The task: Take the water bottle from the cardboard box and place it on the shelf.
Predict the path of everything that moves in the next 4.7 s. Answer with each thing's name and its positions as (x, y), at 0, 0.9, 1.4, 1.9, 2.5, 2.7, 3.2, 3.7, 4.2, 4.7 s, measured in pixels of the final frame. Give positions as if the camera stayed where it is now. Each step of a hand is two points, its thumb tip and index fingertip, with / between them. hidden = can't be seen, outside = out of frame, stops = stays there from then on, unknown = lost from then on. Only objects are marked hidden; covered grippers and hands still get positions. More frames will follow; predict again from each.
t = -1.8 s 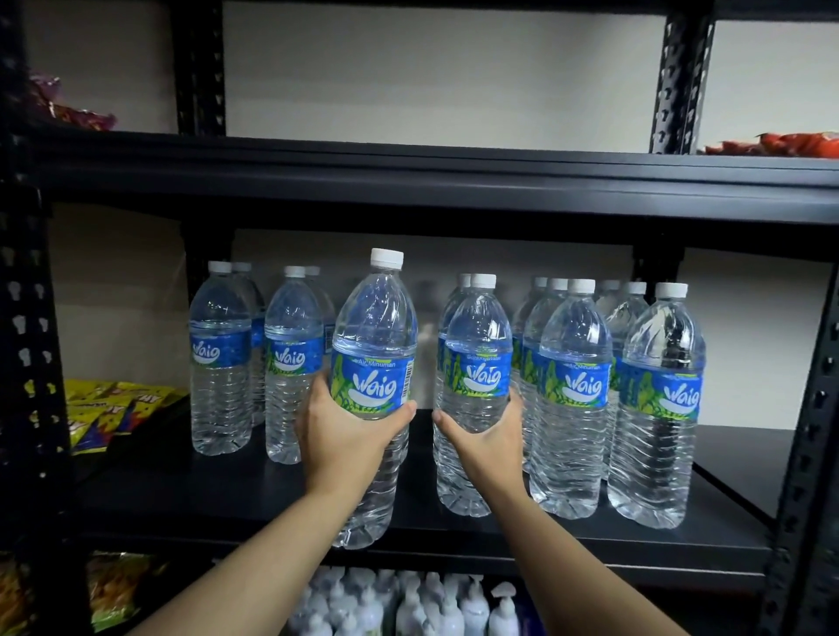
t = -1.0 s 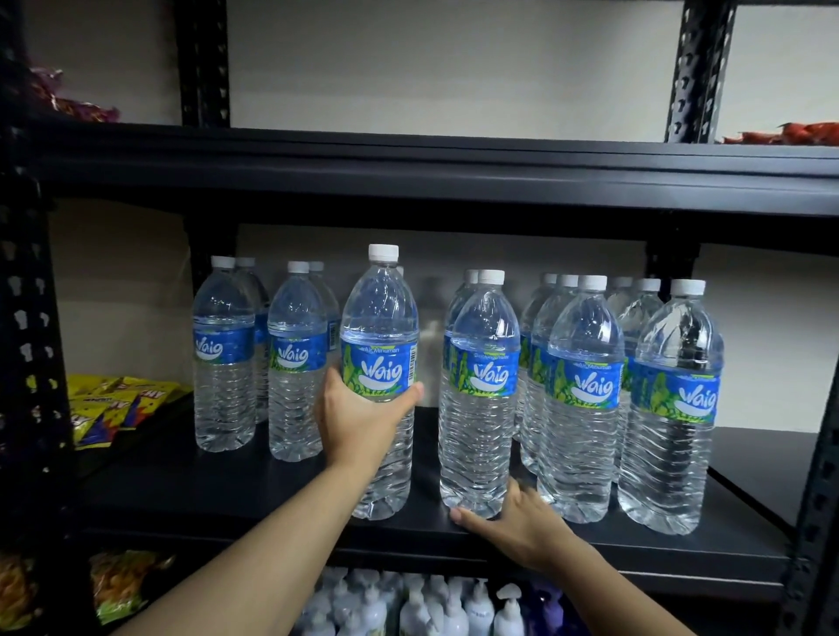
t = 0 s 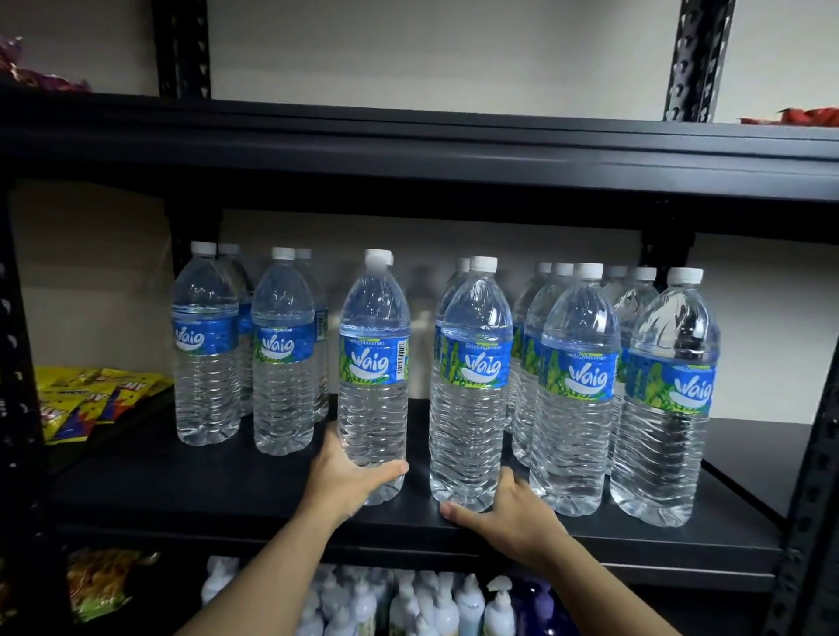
left hand: (406, 471)/(363, 427) (405, 472)/(363, 438) (405, 472)/(363, 441) (414, 487)/(337, 440) (606, 630)/(565, 599) outside outside unknown
right hand: (441, 506)/(487, 479) (441, 502)/(490, 482) (442, 505)/(488, 484) (437, 506)/(485, 465) outside/(673, 611) outside unknown

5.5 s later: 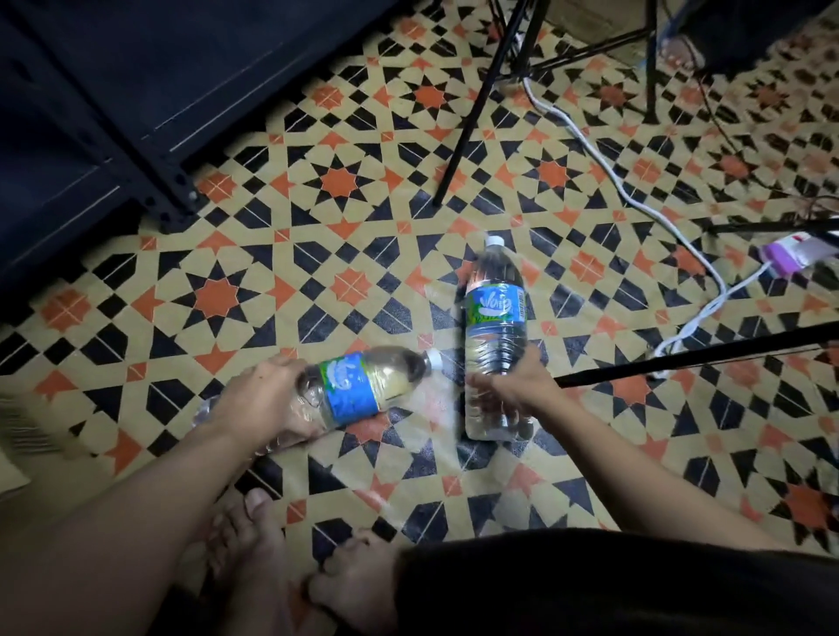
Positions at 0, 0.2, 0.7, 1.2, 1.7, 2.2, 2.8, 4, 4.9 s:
clear water bottle with blue-green label: (496, 341) (487, 356) (460, 366) (466, 360) outside hidden hidden hidden hidden
clear water bottle with blue-green label: (315, 400) (312, 370) (323, 365) (305, 337) hidden hidden hidden hidden hidden
left hand: (325, 438)/(309, 373) (345, 396)/(287, 358) (357, 384)/(304, 350) (351, 341)/(288, 328) outside unknown
right hand: (455, 376)/(509, 354) (453, 400)/(504, 370) (423, 373)/(483, 361) (434, 362)/(483, 353) (203, 82)/outside unknown

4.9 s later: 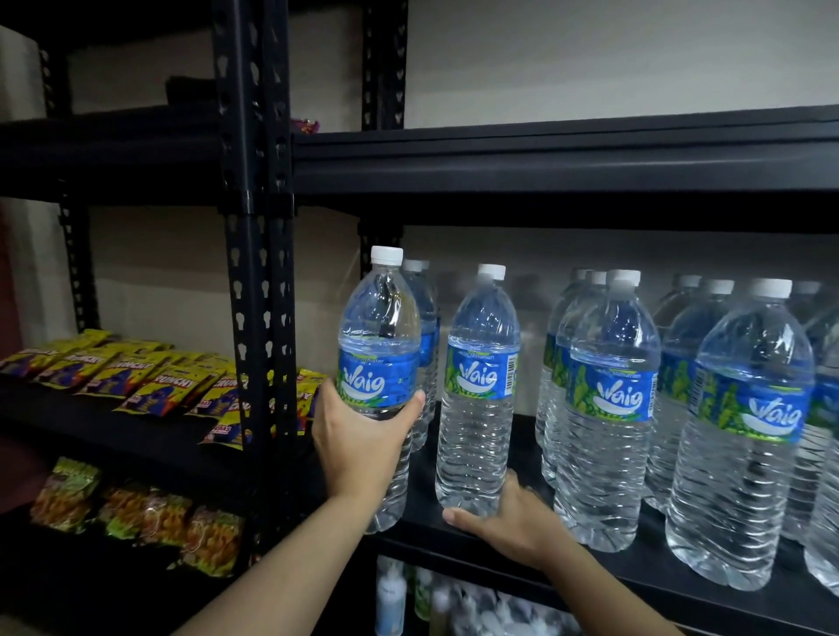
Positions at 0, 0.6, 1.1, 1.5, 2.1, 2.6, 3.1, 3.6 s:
clear water bottle with blue-green label: (376, 391) (389, 379) (391, 375) stops
left hand: (423, 393)/(360, 385) (425, 401)/(365, 370) (421, 458)/(375, 418) (426, 461)/(373, 419) (421, 464)/(374, 424) (419, 464)/(375, 430) (418, 463)/(376, 433) (422, 469)/(359, 427)

